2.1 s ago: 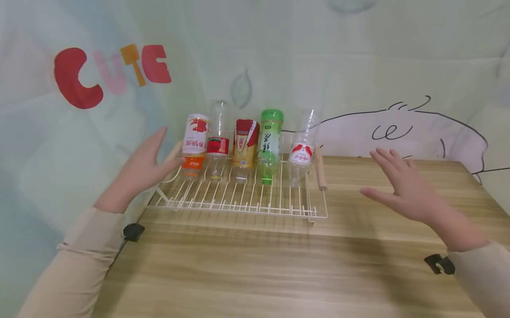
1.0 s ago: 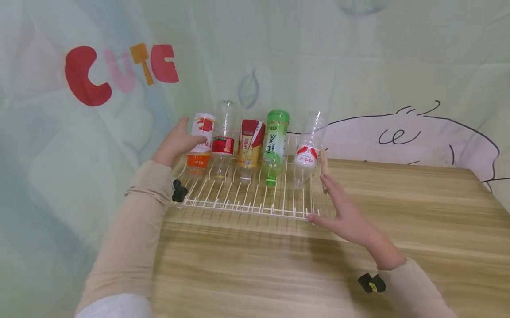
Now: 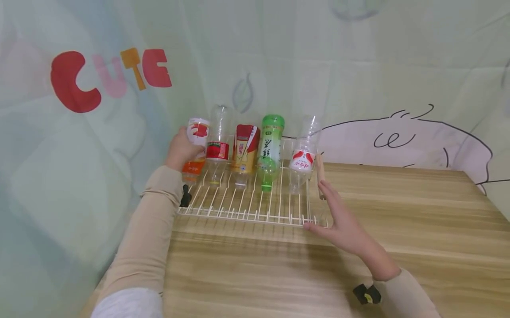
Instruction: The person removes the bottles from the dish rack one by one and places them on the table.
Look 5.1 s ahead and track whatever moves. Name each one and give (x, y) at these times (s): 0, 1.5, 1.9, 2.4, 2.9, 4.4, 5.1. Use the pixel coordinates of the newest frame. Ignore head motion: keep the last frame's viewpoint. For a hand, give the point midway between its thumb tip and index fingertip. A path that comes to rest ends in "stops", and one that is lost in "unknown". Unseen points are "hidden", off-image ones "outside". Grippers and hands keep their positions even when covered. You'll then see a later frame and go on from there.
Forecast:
orange and white labeled bottle: (195, 149) (191, 143) (191, 136) (199, 133) (219, 136) (270, 175) (277, 179)
left hand: (189, 140) (184, 137) (184, 129) (195, 124) (212, 130) (274, 169) (278, 174)

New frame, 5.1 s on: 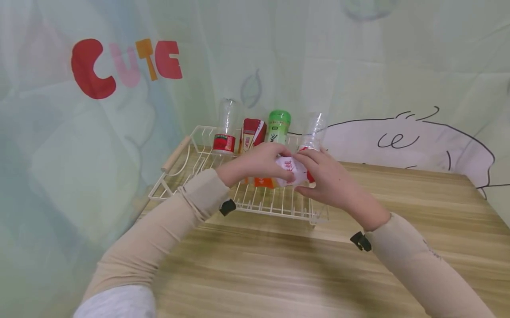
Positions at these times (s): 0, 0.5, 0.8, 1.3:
orange and white labeled bottle: (282, 172) (287, 173) (293, 169) (315, 148)
left hand: (283, 168) (286, 168) (282, 155) (266, 125)
right hand: (284, 173) (288, 173) (295, 170) (320, 153)

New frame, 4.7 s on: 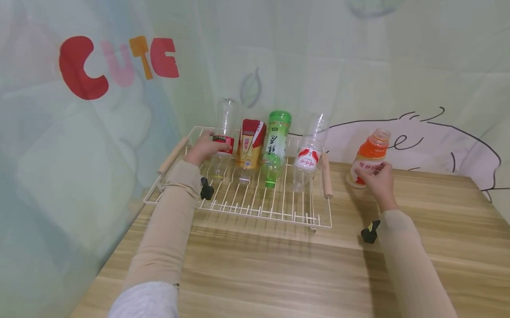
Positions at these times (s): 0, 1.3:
clear cola bottle with red label: (223, 142) (223, 122)
left hand: (213, 140) (214, 119)
right hand: (356, 164) (383, 143)

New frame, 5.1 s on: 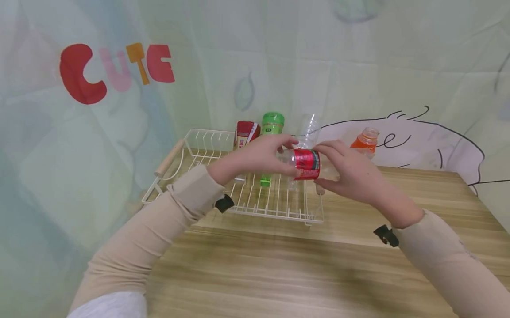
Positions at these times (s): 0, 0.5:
clear cola bottle with red label: (309, 164) (327, 157)
left hand: (290, 159) (284, 146)
right hand: (304, 166) (322, 159)

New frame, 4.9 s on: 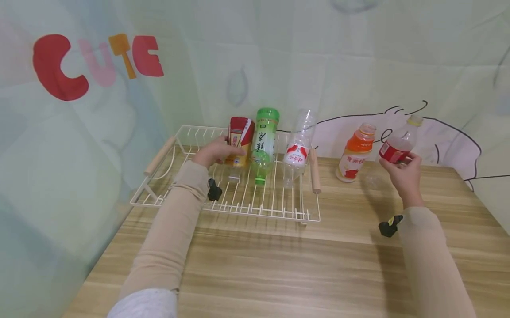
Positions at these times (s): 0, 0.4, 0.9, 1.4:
red and yellow labeled bottle: (238, 147) (238, 146) (237, 141) (237, 131)
left hand: (231, 148) (230, 147) (227, 141) (227, 131)
right hand: (383, 154) (383, 154) (393, 146) (415, 127)

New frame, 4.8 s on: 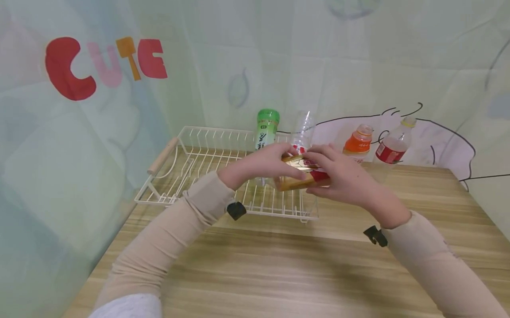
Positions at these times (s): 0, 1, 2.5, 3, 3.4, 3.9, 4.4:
red and yellow labeled bottle: (298, 172) (304, 173) (436, 138) (451, 142) (445, 151) (427, 162) (419, 168)
left hand: (292, 168) (298, 167) (263, 124) (257, 127) (257, 130) (254, 135) (254, 139)
right hand: (295, 174) (303, 174) (428, 139) (439, 142) (432, 151) (416, 162) (408, 169)

